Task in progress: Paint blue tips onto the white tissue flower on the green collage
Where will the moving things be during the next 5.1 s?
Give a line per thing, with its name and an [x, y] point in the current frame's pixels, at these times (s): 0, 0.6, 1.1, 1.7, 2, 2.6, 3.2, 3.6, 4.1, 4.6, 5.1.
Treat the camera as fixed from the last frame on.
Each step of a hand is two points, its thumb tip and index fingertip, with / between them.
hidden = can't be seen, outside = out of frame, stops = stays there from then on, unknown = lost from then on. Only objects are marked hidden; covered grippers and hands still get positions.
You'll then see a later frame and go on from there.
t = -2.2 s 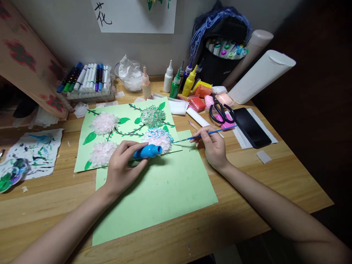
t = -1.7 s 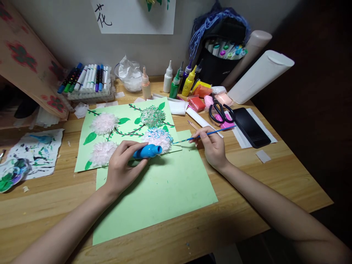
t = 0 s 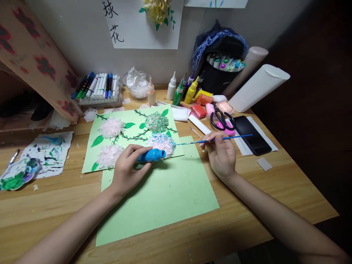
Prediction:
thin blue paintbrush: [215, 139] [206, 151] [213, 140] [208, 144] [206, 145] [206, 145] [205, 145] [203, 146] [202, 146] [205, 146] [206, 145]
right hand: [218, 136]/[208, 142] [205, 148]/[196, 153] [212, 136]/[204, 142] [202, 142]/[194, 147] [201, 142]/[194, 147] stops

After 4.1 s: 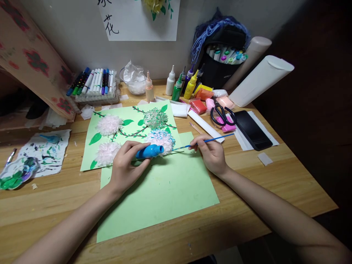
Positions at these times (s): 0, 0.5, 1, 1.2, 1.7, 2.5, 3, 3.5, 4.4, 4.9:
thin blue paintbrush: [202, 142] [204, 141] [206, 141] [206, 142] [208, 141] [202, 137] [213, 132] [205, 133] [217, 122] [204, 136]
left hand: [147, 156]/[151, 145] [147, 156]/[151, 145] [147, 156]/[151, 145] [147, 156]/[151, 145] [147, 156]/[151, 145] [147, 156]/[150, 145] [146, 156]/[150, 145] [146, 157]/[151, 146] [148, 156]/[150, 145] [147, 155]/[145, 150]
right hand: [198, 141]/[191, 146] [199, 140]/[192, 145] [199, 140]/[192, 144] [200, 140]/[193, 145] [203, 140]/[194, 144] [202, 131]/[195, 138] [195, 137]/[184, 147] [186, 138]/[178, 147] [217, 118]/[205, 128] [202, 132]/[198, 138]

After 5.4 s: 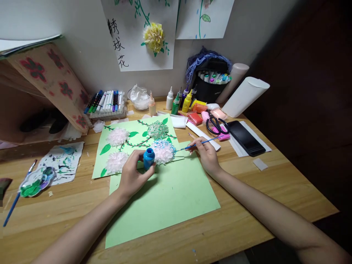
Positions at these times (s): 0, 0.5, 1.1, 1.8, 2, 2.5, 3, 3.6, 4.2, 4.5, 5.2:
thin blue paintbrush: [200, 144] [200, 145] [202, 149] [203, 150] [203, 150] [201, 153] [204, 158] [202, 162] [201, 160] stops
right hand: [196, 140]/[192, 145] [196, 143]/[191, 148] [195, 147]/[190, 151] [196, 148]/[191, 151] [195, 149]/[191, 151] [194, 152]/[189, 154] [195, 157]/[189, 158] [193, 160]/[187, 163] [194, 159]/[189, 162] stops

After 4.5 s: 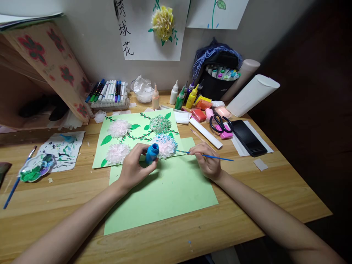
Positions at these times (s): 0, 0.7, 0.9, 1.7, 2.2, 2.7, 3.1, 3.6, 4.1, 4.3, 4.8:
thin blue paintbrush: [204, 155] [204, 155] [204, 151] [207, 146] [212, 145] [206, 155] [204, 154] [205, 148] [206, 144] [205, 145] [208, 145]
right hand: [196, 153]/[191, 155] [195, 153]/[190, 155] [196, 150]/[190, 152] [202, 143]/[195, 147] [211, 144]/[203, 146] [203, 156]/[193, 157] [203, 153]/[193, 157] [207, 145]/[198, 149] [204, 141]/[195, 146] stops

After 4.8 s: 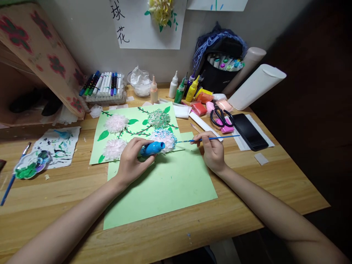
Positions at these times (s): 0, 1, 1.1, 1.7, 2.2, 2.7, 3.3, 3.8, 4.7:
blue paint bottle: [152, 149] [146, 147] [145, 147] [146, 148] [146, 147] [149, 147] [149, 152] [146, 148] [147, 148]
thin blue paintbrush: [208, 139] [205, 133] [205, 133] [209, 137] [214, 141] [213, 139] [245, 39] [150, 90] [159, 82]
left hand: [152, 153]/[154, 144] [150, 152]/[150, 143] [150, 152]/[150, 143] [150, 153]/[150, 143] [150, 153]/[150, 143] [152, 151]/[152, 144] [152, 157]/[151, 148] [147, 153]/[146, 144] [148, 154]/[147, 145]
right hand: [203, 136]/[195, 140] [203, 127]/[196, 136] [202, 129]/[196, 137] [201, 136]/[193, 140] [202, 140]/[194, 142] [205, 137]/[197, 138] [247, 15]/[209, 72] [128, 93]/[146, 131] [148, 73]/[153, 118]

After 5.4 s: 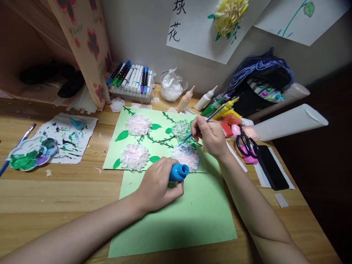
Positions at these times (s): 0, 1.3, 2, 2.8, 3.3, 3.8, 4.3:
thin blue paintbrush: [207, 121] [201, 124] [200, 124] [205, 125] [202, 124] [266, 139] [267, 139]
right hand: [198, 117]/[194, 137] [192, 120]/[190, 137] [194, 119]/[190, 136] [200, 116]/[195, 136] [193, 121]/[193, 141] [300, 105]/[255, 155] [261, 135]/[227, 168]

